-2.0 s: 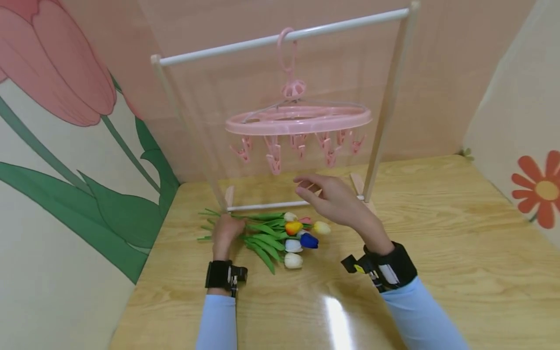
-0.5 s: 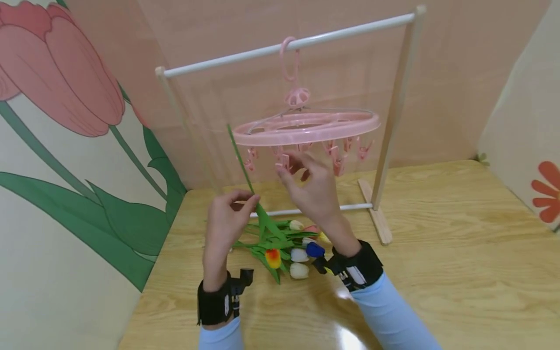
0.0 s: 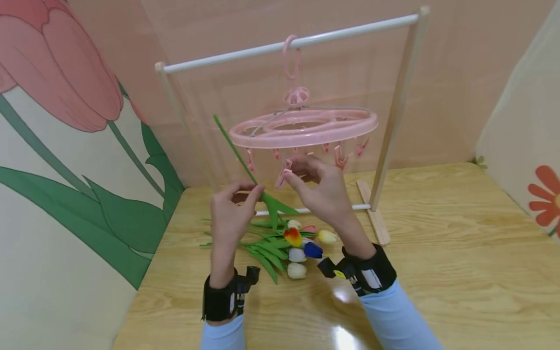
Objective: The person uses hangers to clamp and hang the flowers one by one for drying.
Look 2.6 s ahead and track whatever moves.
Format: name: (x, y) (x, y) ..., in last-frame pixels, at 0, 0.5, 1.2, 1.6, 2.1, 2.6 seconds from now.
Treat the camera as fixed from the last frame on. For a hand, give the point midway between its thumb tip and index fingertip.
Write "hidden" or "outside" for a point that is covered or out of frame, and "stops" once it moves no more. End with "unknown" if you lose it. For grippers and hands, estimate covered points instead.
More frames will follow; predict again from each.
orange-red tulip: (262, 193) (266, 190) (274, 190) (275, 191) (294, 191) (320, 186)
left hand: (276, 188) (280, 184) (286, 183) (285, 182) (259, 172) (272, 176)
right hand: (298, 171) (298, 175) (297, 177) (297, 176) (316, 167) (342, 163)

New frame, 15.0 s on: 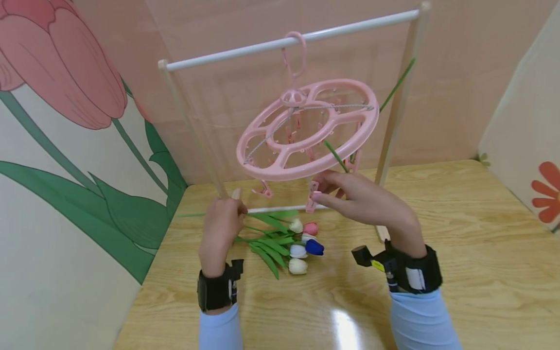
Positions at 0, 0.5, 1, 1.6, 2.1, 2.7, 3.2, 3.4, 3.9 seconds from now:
cream white tulip: (254, 214) (262, 214) (287, 210) (300, 210) (306, 208) (307, 208) (309, 204) (313, 208) (324, 205)
left hand: (260, 213) (269, 216) (297, 211) (309, 210) (311, 208) (312, 207) (313, 200) (293, 188) (273, 195)
right hand: (325, 194) (323, 196) (319, 199) (321, 199) (322, 200) (320, 203) (321, 196) (329, 195) (341, 194)

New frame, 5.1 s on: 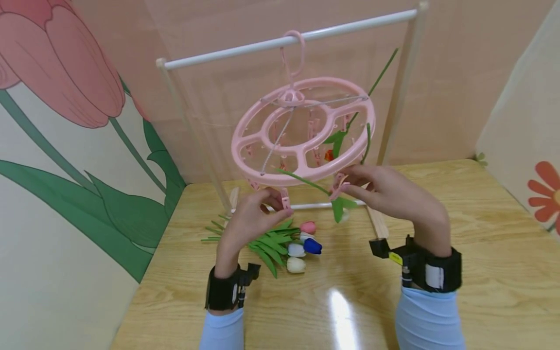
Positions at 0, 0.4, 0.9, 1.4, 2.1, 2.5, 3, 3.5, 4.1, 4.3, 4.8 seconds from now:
cream white tulip: (333, 195) (352, 173) stops
light blue tulip: (269, 232) (269, 232) (269, 232) (269, 232) (269, 232) (269, 232) (263, 230) (262, 222) (264, 216) (265, 216) (274, 221)
left hand: (303, 211) (308, 214) (316, 214) (319, 215) (270, 214) (267, 221) (270, 230) (266, 217) (264, 211) (264, 211) (273, 218)
right hand: (351, 186) (360, 182) (319, 208) (313, 196) (333, 198) (341, 195) (341, 191) (341, 194) (341, 198) (340, 199) (333, 200)

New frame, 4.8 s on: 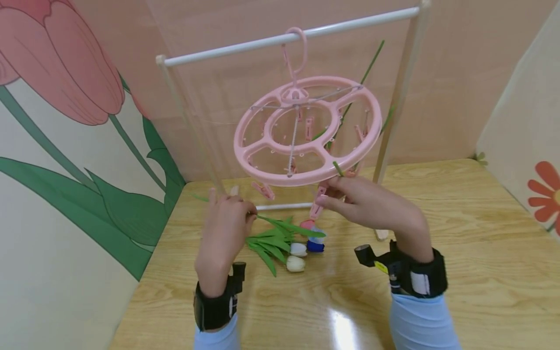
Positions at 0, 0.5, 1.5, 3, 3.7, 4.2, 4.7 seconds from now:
light blue tulip: (270, 220) (300, 220) (319, 221) (326, 214) (328, 212) (323, 209) (333, 205)
left hand: (271, 217) (300, 213) (310, 210) (270, 183) (295, 198) (287, 207) (296, 215)
right hand: (330, 199) (328, 204) (331, 205) (343, 198) (347, 196) (346, 198) (354, 208)

